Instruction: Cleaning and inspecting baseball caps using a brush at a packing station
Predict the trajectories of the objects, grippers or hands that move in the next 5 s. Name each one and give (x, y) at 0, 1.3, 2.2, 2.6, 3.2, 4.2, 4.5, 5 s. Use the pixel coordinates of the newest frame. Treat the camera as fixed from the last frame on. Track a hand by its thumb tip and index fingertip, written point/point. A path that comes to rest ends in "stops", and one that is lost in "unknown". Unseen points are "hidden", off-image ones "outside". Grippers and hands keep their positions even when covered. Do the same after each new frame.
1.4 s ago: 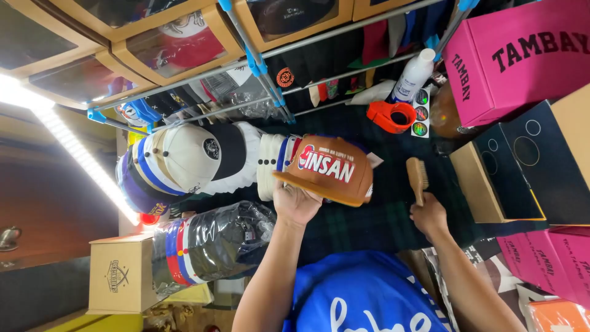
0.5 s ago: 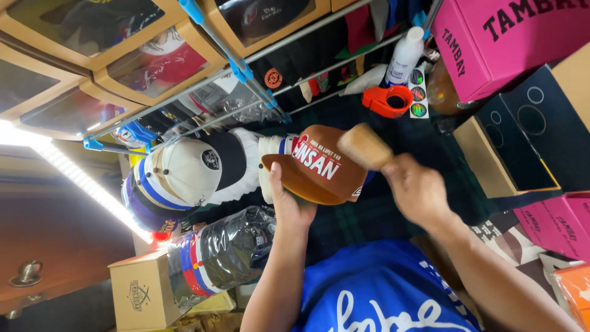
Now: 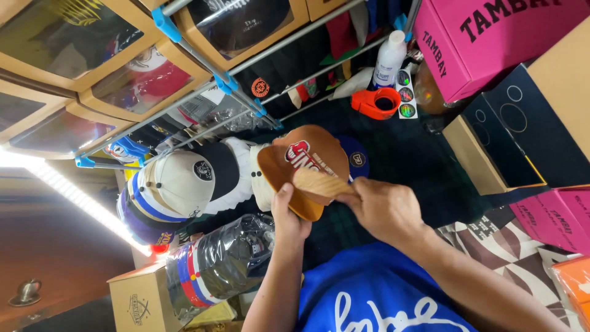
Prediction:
brown baseball cap: (304, 168) (344, 170) (315, 145) (318, 149) (313, 172) (312, 167) (325, 140) (319, 156)
wooden brush: (327, 184) (406, 141) (385, 163) (350, 141) (347, 125) (412, 165) stops
left hand: (288, 182)/(290, 166) (321, 174)/(331, 163) (279, 144)/(307, 123) (272, 154)/(314, 130) (357, 218)/(341, 176) (306, 162)/(309, 161) (303, 134)/(304, 140) (316, 153)/(314, 149)
right hand: (339, 198)/(361, 196) (381, 182)/(384, 171) (390, 194)/(388, 164) (371, 153)/(368, 142) (369, 128)/(361, 125) (385, 200)/(376, 165) (352, 187)/(351, 184) (366, 191)/(369, 194)

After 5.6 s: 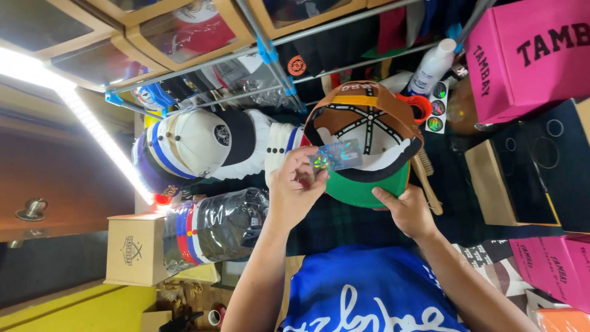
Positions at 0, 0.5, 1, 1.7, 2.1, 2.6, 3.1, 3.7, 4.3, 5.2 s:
brown baseball cap: (364, 143) (346, 158) (339, 162) (330, 163) (317, 168) (321, 165) (358, 152) (348, 141) (326, 140) (306, 176)
holographic card: (337, 156) (307, 167) (292, 167) (286, 167) (317, 182) (334, 181) (357, 174) hidden hidden hidden
left hand: (325, 174)/(317, 151) (307, 185)/(293, 157) (288, 184)/(277, 156) (283, 182)/(275, 157) (309, 159)/(312, 155) (320, 172)/(319, 158) (382, 212)/(366, 177) (383, 210)/(357, 167) (341, 201)/(341, 166) (258, 149)/(289, 152)
right hand: (374, 188)/(374, 183) (353, 203)/(353, 196) (343, 211)/(343, 205) (333, 211)/(334, 204) (343, 222)/(342, 217) (347, 221)/(350, 223) (371, 206)/(370, 207) (367, 195)/(364, 196) (345, 196)/(339, 184) (329, 156)/(327, 144)

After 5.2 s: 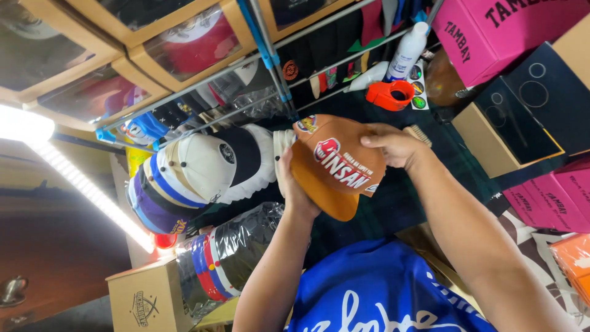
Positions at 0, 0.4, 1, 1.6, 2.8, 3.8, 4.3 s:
brown baseball cap: (336, 164) (360, 174) (357, 169) (332, 167) (226, 154) (230, 158) (230, 158)
blue KASOLID baseball cap: (322, 137) (322, 137) (322, 137) (322, 137) (322, 137) (397, 135) (408, 108)
left hand: (285, 147)/(310, 147) (313, 151)/(340, 149) (330, 177)/(338, 163) (308, 206)/(311, 202) (240, 189)/(215, 155) (367, 191)/(336, 183) (361, 159)/(371, 147)
right hand: (351, 141)/(341, 133) (394, 162)/(382, 149) (392, 164)/(377, 157) (365, 182)/(364, 155) (266, 178)/(257, 155) (410, 160)/(409, 158) (410, 188)/(400, 182)

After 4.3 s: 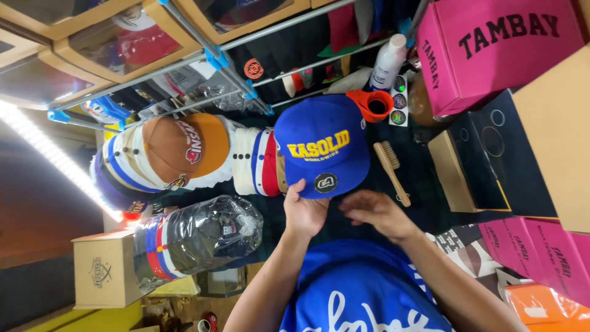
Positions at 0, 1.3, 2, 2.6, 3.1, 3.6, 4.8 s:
wooden brush: (392, 172) (358, 179) (291, 175) (275, 158) (318, 149) (291, 203) (261, 234)
blue KASOLID baseball cap: (322, 146) (192, 190) (232, 195) (266, 192) (267, 185) (248, 178) (228, 174)
left hand: (300, 176)/(315, 165) (192, 180)/(228, 170) (233, 194)/(263, 178) (279, 215)/(290, 195) (229, 199)/(254, 175) (214, 192)/(241, 171) (204, 189)/(229, 167)
right hand: (347, 213)/(343, 203) (368, 190)/(376, 181) (315, 185)/(318, 168) (303, 162)/(293, 141) (337, 156)/(334, 138) (319, 203)/(311, 187) (304, 229)/(303, 225)

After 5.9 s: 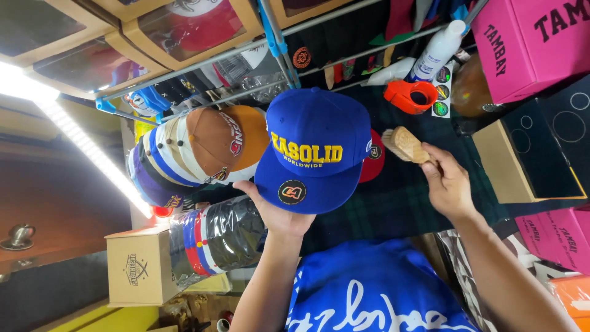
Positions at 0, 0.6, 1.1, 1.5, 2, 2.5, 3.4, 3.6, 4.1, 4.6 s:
wooden brush: (411, 148) (438, 157) (439, 169) stops
blue KASOLID baseball cap: (315, 149) (326, 147) (351, 145) (384, 165) (387, 157) (363, 173) (312, 187) (308, 197) (312, 196) (334, 189)
left hand: (234, 181)/(287, 149) (254, 181)/(304, 140) (380, 177)/(342, 145) (384, 175)/(380, 156) (338, 201)/(333, 201) (333, 213)/(337, 197) (319, 262)/(309, 202) (317, 265)/(309, 205) (299, 229)/(301, 182) (316, 227)/(305, 233)
right hand: (429, 162)/(425, 146) (445, 185)/(443, 170) (387, 172)/(385, 160) (412, 166)/(408, 157) (437, 125)/(431, 107) (386, 129)/(376, 113) (344, 161)/(339, 141) (342, 177)/(336, 159) (351, 174)/(351, 153) (392, 165)/(396, 145)

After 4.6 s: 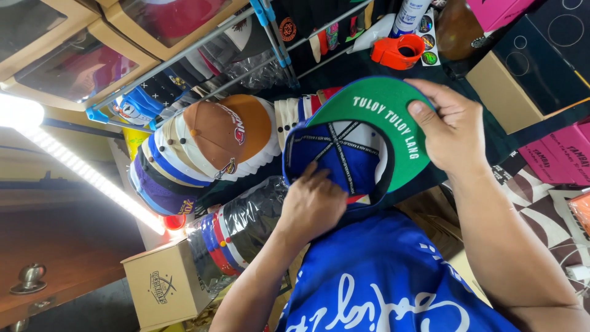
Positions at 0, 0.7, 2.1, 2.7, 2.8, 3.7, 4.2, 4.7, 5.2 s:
blue KASOLID baseball cap: (355, 146) (372, 104) (369, 116) (352, 135) (349, 137) (339, 134) (353, 124) (370, 113) (379, 120)
left hand: (344, 190)/(333, 200) (311, 135)/(308, 126) (315, 138)/(332, 108) (281, 168)/(319, 128) (276, 169)/(315, 129) (325, 158)/(307, 132) (323, 140)/(317, 113) (314, 145)/(344, 112) (308, 152)/(335, 131)
right hand: (411, 102)/(409, 83) (453, 112)/(459, 98) (426, 125)/(426, 136) (404, 151)/(410, 157) (401, 153)/(408, 159) (406, 149)/(406, 161) (420, 150)/(410, 155) (445, 136)/(428, 131) (448, 98)/(439, 93)

